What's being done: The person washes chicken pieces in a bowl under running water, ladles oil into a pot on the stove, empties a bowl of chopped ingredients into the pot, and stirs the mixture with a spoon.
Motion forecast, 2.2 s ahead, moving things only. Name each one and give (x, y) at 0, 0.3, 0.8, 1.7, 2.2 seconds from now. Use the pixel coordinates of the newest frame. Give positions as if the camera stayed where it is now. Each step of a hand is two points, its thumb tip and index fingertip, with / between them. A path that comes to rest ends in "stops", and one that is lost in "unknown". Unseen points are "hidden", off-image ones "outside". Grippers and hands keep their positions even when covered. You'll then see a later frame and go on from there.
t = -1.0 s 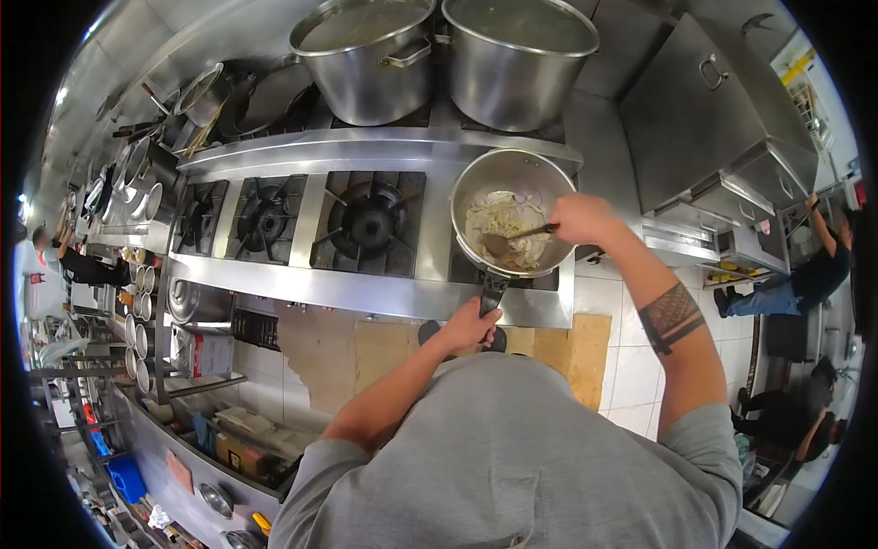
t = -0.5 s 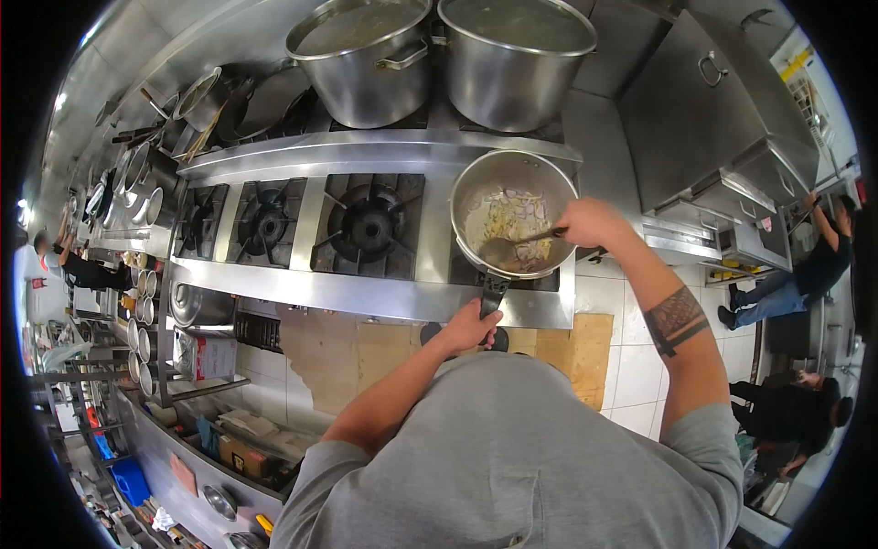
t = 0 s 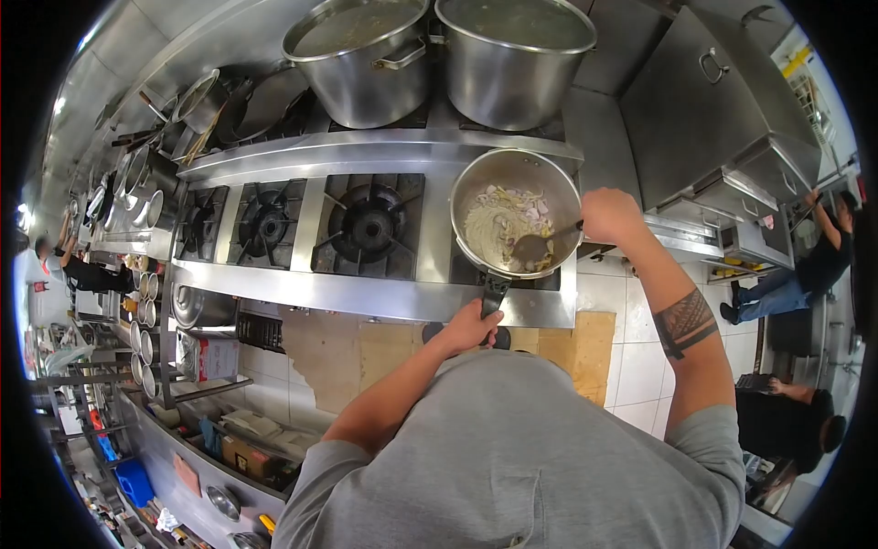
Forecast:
dark-handled cooking spoon: (554, 236) (518, 194) (520, 237) (539, 239) (513, 252)
right hand: (589, 225)/(588, 224) (555, 212)/(554, 210) (568, 233)/(567, 234) (589, 244)/(581, 243) (560, 247)/(557, 244)

